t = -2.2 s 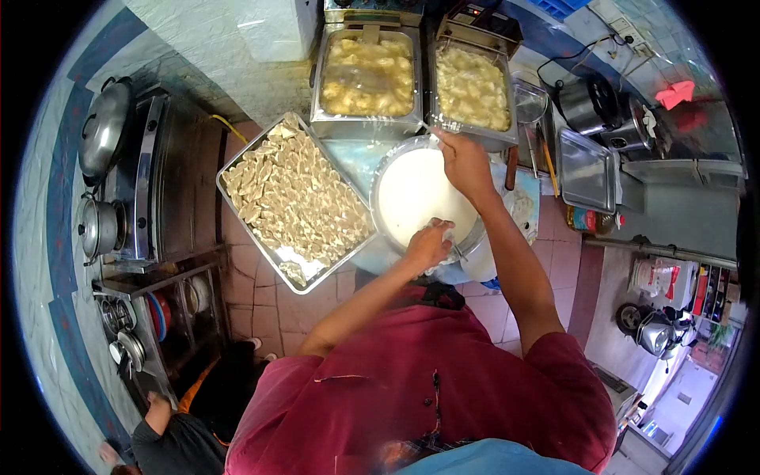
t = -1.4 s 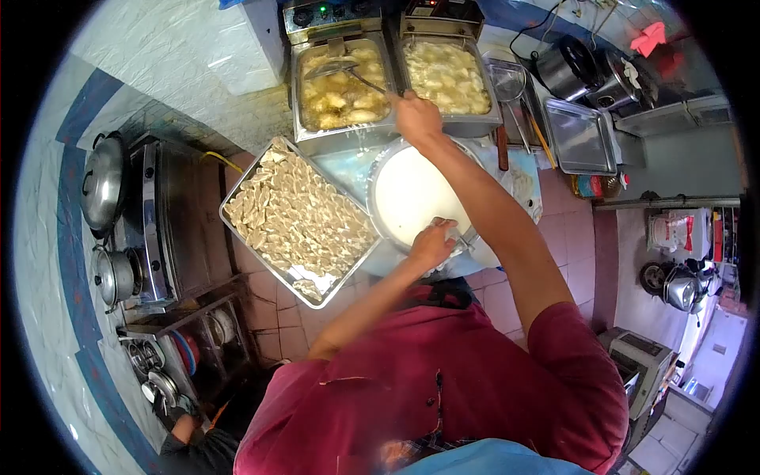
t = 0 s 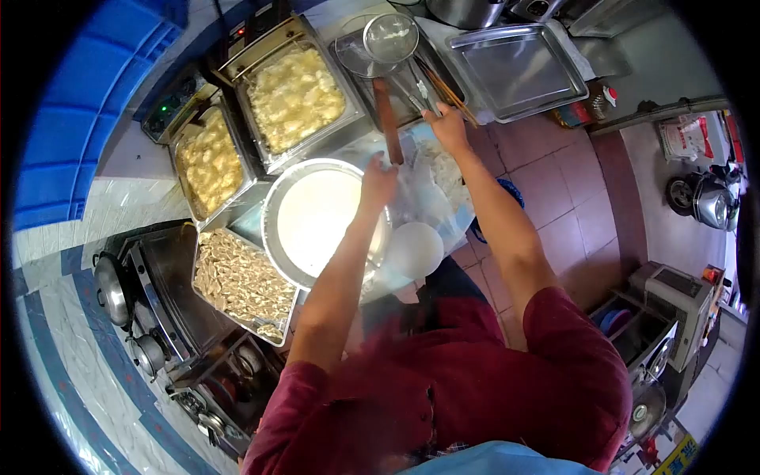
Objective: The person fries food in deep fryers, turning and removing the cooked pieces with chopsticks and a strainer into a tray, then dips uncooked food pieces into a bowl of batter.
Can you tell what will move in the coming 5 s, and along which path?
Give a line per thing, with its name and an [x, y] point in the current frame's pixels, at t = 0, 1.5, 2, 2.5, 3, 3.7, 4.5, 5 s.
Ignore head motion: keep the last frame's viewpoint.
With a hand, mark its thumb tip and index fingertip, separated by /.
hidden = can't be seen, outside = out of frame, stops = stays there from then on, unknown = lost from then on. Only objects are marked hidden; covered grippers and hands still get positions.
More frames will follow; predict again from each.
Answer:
large wire strainer with wooden handle: [379, 83] [355, 52] [312, 108] [233, 179] [164, 216] [173, 225] [190, 220] [172, 218]
small metal mesh skimmer: [406, 62] [389, 85] stops
pair of long wooden chopsticks: [448, 93] [448, 93] [463, 73] [234, 176] [191, 183] [201, 162] [215, 183] [195, 183]
left hand: [394, 166]/[381, 153] [385, 123]/[383, 131] [356, 207]/[355, 209] [269, 275]/[273, 274] [194, 292]/[185, 281] [203, 301]/[192, 287] [217, 299]/[204, 285] [196, 292]/[186, 281]
right hand: [421, 111]/[431, 110] [436, 126]/[455, 109] [485, 101]/[485, 100] [261, 172]/[263, 162] [173, 171]/[192, 170] [191, 157]/[204, 155] [201, 174]/[214, 174] [189, 174]/[199, 176]

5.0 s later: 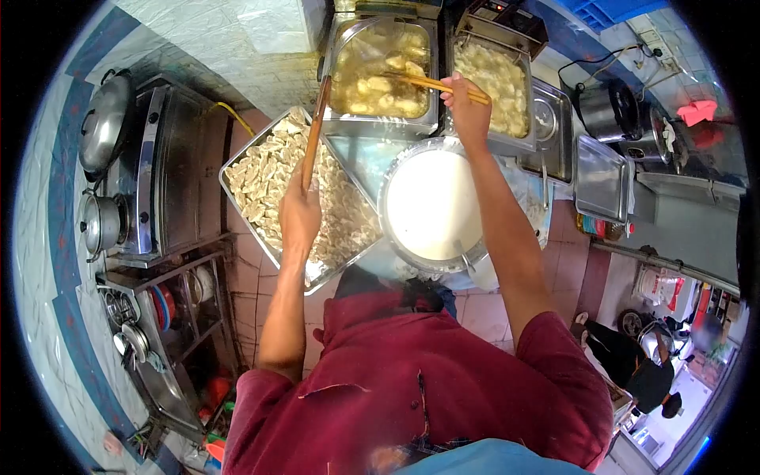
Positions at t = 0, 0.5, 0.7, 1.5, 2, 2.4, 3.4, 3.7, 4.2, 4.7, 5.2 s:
large wire strainer with wooden handle: [328, 81] [331, 75] [331, 82] [333, 70] [323, 89] [316, 68] [311, 94] [313, 100] [304, 103] [303, 103] [328, 98]
pair of long wooden chopsticks: [437, 85] [419, 102] [433, 95] [435, 63] [431, 56] [468, 73] [439, 75] [441, 78] [440, 71] [430, 75] [450, 77]
left hand: [313, 187]/[301, 164] [311, 175]/[301, 148] [312, 180]/[302, 153] [319, 163]/[307, 138] [310, 209]/[298, 182] [302, 181]/[290, 151] [311, 207]/[296, 179] [313, 213]/[298, 185] [309, 222]/[294, 193] [313, 218]/[298, 193] [328, 211]/[315, 185]
right hand: [454, 76]/[443, 83] [419, 87]/[418, 96] [443, 83]/[437, 92] [438, 51]/[436, 56] [444, 45]/[434, 52] [478, 51]/[471, 63] [454, 67]/[444, 74] [462, 70]/[451, 78] [469, 61]/[458, 68] [468, 69]/[447, 74] [477, 75]/[463, 78]

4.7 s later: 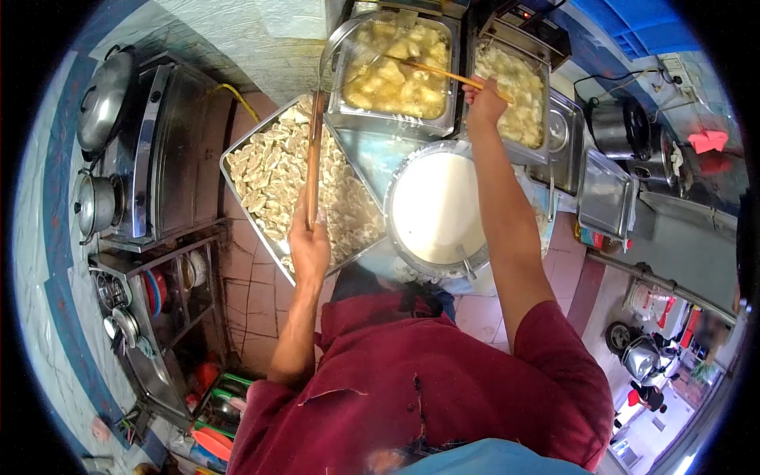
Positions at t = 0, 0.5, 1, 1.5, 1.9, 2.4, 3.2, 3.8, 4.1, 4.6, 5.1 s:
large wire strainer with wooden handle: [318, 95] [345, 91] [363, 96] [346, 98] [337, 97] [326, 96] [365, 92] [381, 97] [376, 102] [354, 99] [326, 89]
pair of long wooden chopsticks: [451, 76] [475, 82] [479, 84] [477, 73] [475, 76] [478, 83] [479, 86] [494, 95] [497, 98] [486, 92] [513, 93]
golden battered food piece: hidden hidden hidden hidden hidden [431, 73] [449, 54] [463, 57] [469, 61] [430, 59] hidden
left hand: [320, 218]/[306, 190] [337, 211]/[324, 183] [351, 208]/[338, 182] [340, 216]/[328, 188] [339, 211]/[325, 189] [337, 210]/[318, 186] [362, 205]/[348, 178] [377, 205]/[363, 179] [382, 210]/[368, 187] [361, 214]/[345, 190] [342, 207]/[324, 183]
right hand: [491, 75]/[469, 78] [503, 84]/[487, 85] [507, 84]/[493, 87] [502, 66]/[490, 71] [497, 67]/[482, 72] [523, 91]/[502, 91] [526, 105]/[509, 101] [535, 106]/[514, 103] [536, 113]/[517, 110] [511, 94]/[497, 96] [537, 95]/[526, 94]

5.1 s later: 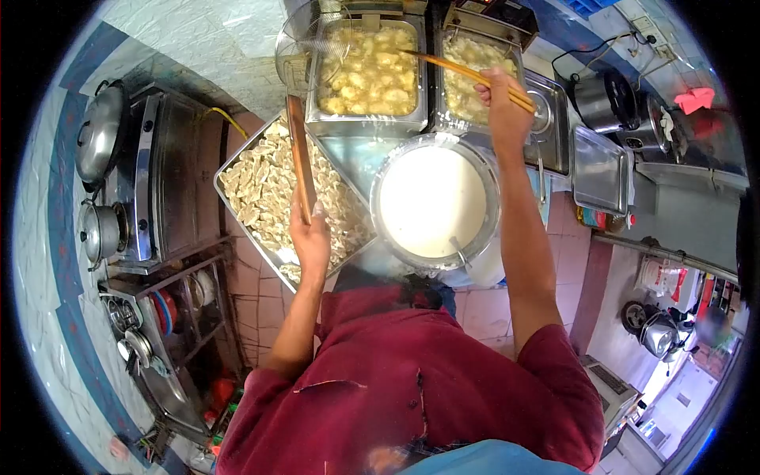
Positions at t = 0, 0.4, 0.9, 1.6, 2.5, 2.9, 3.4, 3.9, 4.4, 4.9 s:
large wire strainer with wooden handle: [293, 100] [289, 114] [289, 117] [334, 110] [352, 123] [359, 126] [362, 125] [351, 118] [340, 116] [337, 119]
pair of long wooden chopsticks: [468, 74] [404, 47] [391, 49] [428, 80] [500, 298] [494, 272] [527, 282] [515, 262] [437, 102] [420, 99]
metal spoon: [460, 252] [460, 252] [460, 252] [460, 252] [461, 252] [474, 250] [490, 247] [488, 208] [404, 83] [385, 81]
golden battered food piece: hidden hidden hidden [363, 75] [382, 90] [388, 90] [394, 91] [383, 90] [372, 88] [364, 92]
left hand: [321, 207]/[303, 187] [321, 217]/[302, 199] [324, 219]/[304, 202] [351, 202]/[340, 185] [347, 209]/[346, 195] [344, 208]/[344, 197] [349, 208]/[339, 191] [342, 211]/[342, 195] [332, 207]/[333, 190] [331, 211]/[331, 191]
right hand: [492, 71]/[483, 72] [385, 46]/[388, 43] [396, 36]/[395, 42] [458, 70]/[444, 77] [455, 268]/[473, 257] [456, 254]/[459, 253] [483, 264]/[485, 266] [500, 234]/[495, 231] [429, 103]/[428, 96] [410, 98]/[413, 94]

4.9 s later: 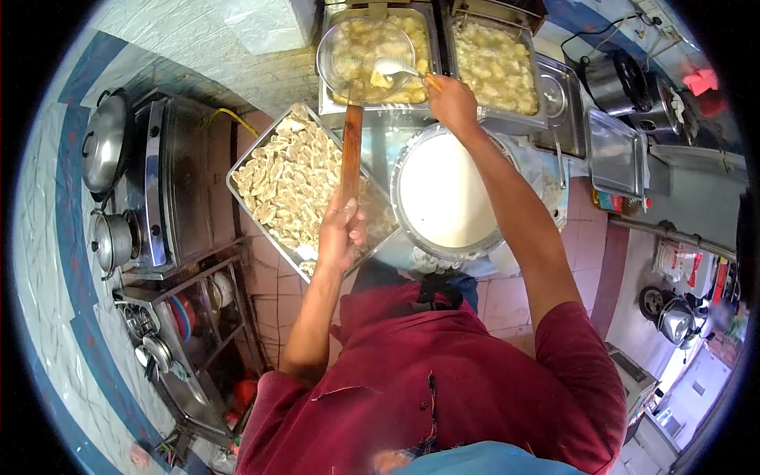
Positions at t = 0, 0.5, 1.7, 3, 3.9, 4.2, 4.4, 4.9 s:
large wire strainer with wooden handle: [354, 108] [354, 108] [356, 107] [338, 83] [313, 55] [331, 55] [335, 58] [316, 69]
pair of long wooden chopsticks: [437, 85] [434, 79] [462, 110] [522, 210] [533, 213] [532, 83] [459, 52] [434, 38]
metal spoon: [400, 68] [399, 62] [399, 60] [467, 162] [473, 239] stops
golden battered food piece: [380, 80] [380, 80] [379, 78] [371, 64] hidden hidden hidden hidden
left hand: [354, 204]/[352, 183] [354, 204]/[353, 185] [357, 202]/[358, 185] [335, 200]/[319, 170] [305, 159]/[291, 132] [310, 145]/[302, 118] [314, 148]/[306, 123] [307, 198]/[294, 161]
right hand: [427, 84]/[430, 81] [426, 81]/[427, 80] [426, 86]/[425, 79] [471, 170]/[474, 172] [531, 206]/[528, 200] [544, 57]/[540, 77] [454, 33]/[459, 43] [447, 23]/[437, 32]

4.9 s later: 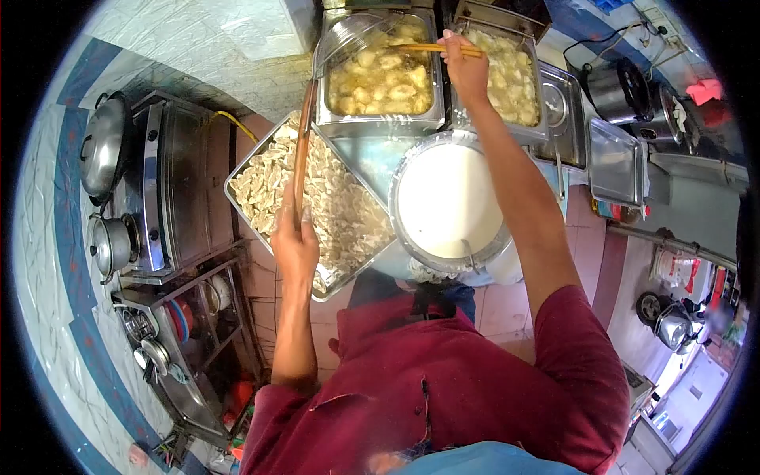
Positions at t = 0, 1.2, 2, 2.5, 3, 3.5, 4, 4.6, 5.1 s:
large wire strainer with wooden handle: [312, 83] [318, 76] [314, 72] [327, 61] [330, 84] [349, 103] [345, 97] [361, 103] [380, 105]
pair of long wooden chopsticks: [435, 49] [411, 100] [479, 104] [481, 108] [453, 83] [467, 72] [456, 91] [472, 83] [527, 118]
batch of golden fried pieces: [380, 76] [380, 76] [380, 76] [380, 76] [380, 76] [380, 76] [382, 67] [381, 62] [423, 62]
left hand: [304, 215]/[290, 179] [306, 190]/[292, 158] [299, 188]/[288, 155] [298, 153]/[292, 125] [310, 164]/[306, 145] [308, 143]/[312, 148] [296, 137]/[302, 140] [314, 160]/[321, 163] [335, 174]/[344, 174]
right hand: [449, 34]/[438, 42] [408, 92]/[406, 94] [500, 84]/[494, 94] [491, 92]/[489, 103] [448, 66]/[450, 74] [480, 56]/[477, 64] [459, 72]/[457, 81] [480, 69]/[474, 77] [554, 119]/[536, 118]

